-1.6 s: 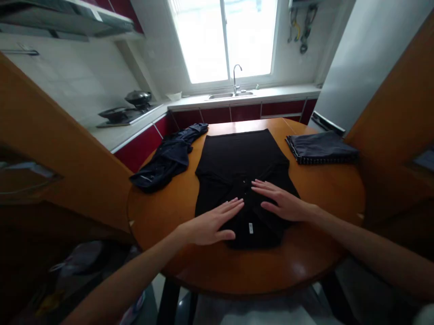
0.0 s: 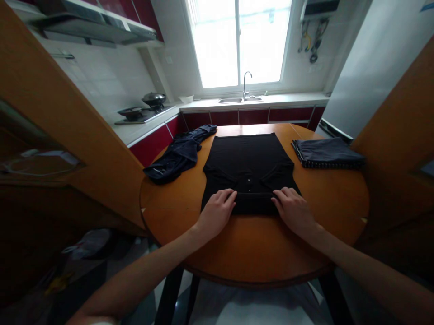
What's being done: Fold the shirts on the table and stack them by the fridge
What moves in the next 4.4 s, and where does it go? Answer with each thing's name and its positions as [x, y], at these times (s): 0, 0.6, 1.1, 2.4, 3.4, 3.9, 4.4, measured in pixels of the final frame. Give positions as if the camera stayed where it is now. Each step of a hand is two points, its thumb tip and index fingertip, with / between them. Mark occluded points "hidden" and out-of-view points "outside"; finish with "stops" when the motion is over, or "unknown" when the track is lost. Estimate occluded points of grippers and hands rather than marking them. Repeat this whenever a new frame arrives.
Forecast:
left hand: [235, 202]/[240, 193] [248, 214]/[248, 195] [218, 208]/[215, 214] [251, 217]/[254, 194] [218, 221]/[229, 206] [217, 225]/[226, 203] [205, 212]/[224, 204]
right hand: [273, 198]/[271, 193] [268, 207]/[261, 190] [292, 209]/[292, 212] [257, 212]/[252, 191] [282, 221]/[272, 200] [285, 224]/[274, 203] [298, 211]/[281, 200]

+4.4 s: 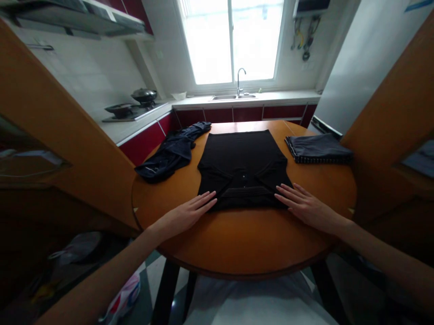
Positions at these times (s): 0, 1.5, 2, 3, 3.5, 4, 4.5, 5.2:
black shirt: [243, 170] [244, 183] [242, 171] [242, 168] stops
left hand: [200, 210]/[219, 201] [191, 223]/[196, 224] [208, 171]/[204, 174] [210, 162]/[210, 164] [231, 163]/[234, 155] [235, 174]/[233, 164] [221, 167]/[218, 160] [209, 196]/[214, 179]
right hand: [291, 205]/[275, 196] [310, 215]/[302, 216] [275, 165]/[276, 166] [271, 158]/[271, 159] [253, 157]/[252, 149] [250, 168]/[256, 159] [268, 158]/[274, 152] [279, 172]/[277, 163]

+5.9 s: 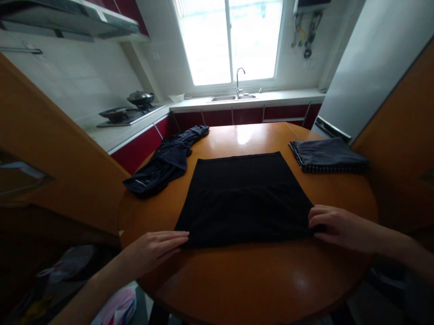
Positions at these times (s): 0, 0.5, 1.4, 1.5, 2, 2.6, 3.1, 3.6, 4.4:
left hand: [173, 247]/[189, 240] [207, 186]/[205, 188] [207, 182]/[208, 181] [215, 186]/[219, 178] [223, 198]/[225, 182] [225, 235]/[230, 209] [197, 187]/[198, 177] [200, 161]/[201, 156] [202, 162]/[202, 160]
right hand: [316, 229]/[311, 231] [277, 185]/[278, 185] [278, 177]/[278, 177] [272, 175]/[268, 171] [264, 194]/[262, 178] [271, 226]/[264, 202] [286, 179]/[281, 171] [276, 154]/[281, 151] [277, 153]/[278, 153]

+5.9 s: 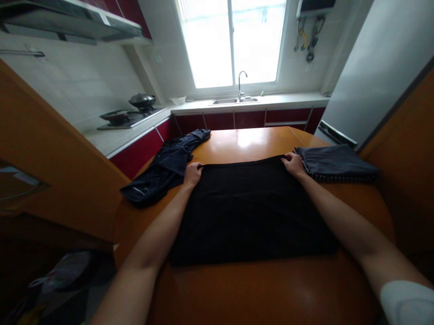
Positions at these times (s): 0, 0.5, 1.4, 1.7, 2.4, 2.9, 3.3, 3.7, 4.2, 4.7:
black shirt: [250, 210] [249, 210] [248, 208] [251, 210] [257, 243] [257, 240] [258, 239] [257, 256] stops
left hand: [203, 167]/[205, 166] [203, 167]/[205, 166] [199, 162]/[201, 160] [187, 169]/[189, 168] [173, 240]/[178, 236] [176, 253]/[181, 249] [176, 254]/[181, 253] [216, 203]/[221, 191] [250, 213]/[248, 195] [213, 210]/[205, 195]
right hand: [281, 158]/[282, 159] [281, 158]/[282, 159] [285, 152]/[287, 155] [305, 161]/[305, 160] [339, 225]/[334, 222] [338, 236]/[334, 234] [339, 242]/[334, 239] [296, 188]/[285, 183] [254, 209]/[257, 191] [281, 203]/[289, 188]

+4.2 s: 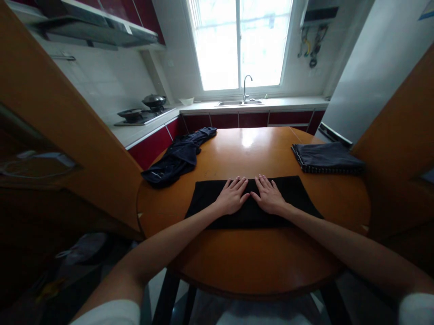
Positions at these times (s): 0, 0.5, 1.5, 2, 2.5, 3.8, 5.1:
left hand: [248, 194]/[247, 181] [218, 191]/[211, 180] [247, 200]/[251, 187] [247, 200]/[250, 187] [247, 200]/[251, 187] [245, 202]/[243, 185] [258, 222]/[271, 214]
right hand: [252, 191]/[256, 178] [275, 188]/[284, 176] [250, 199]/[249, 184] [251, 199]/[250, 184] [254, 197]/[256, 182] unknown

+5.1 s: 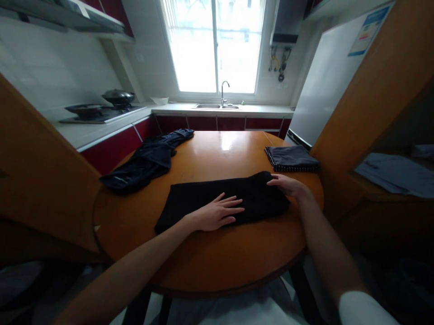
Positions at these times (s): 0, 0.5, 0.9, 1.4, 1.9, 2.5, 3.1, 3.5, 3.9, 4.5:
black shirt: [225, 201] [220, 201] [207, 205] [216, 203] [205, 197] [195, 206] [194, 208] [197, 208] stops
left hand: [235, 220]/[247, 212] [234, 196]/[239, 188] [214, 181]/[210, 173] [221, 192]/[225, 182] [206, 187]/[203, 169] [174, 209]/[174, 192] [167, 204]/[169, 190] [199, 202]/[197, 188] [194, 203]/[195, 188] [192, 202]/[194, 188]
right hand: [266, 186]/[262, 181] [249, 171]/[245, 162] [209, 187]/[212, 175] [238, 171]/[234, 168] [225, 167]/[221, 174] [204, 180]/[207, 181] [198, 183]/[201, 182] [200, 177]/[201, 177] [206, 180]/[209, 177] [205, 218]/[202, 201]

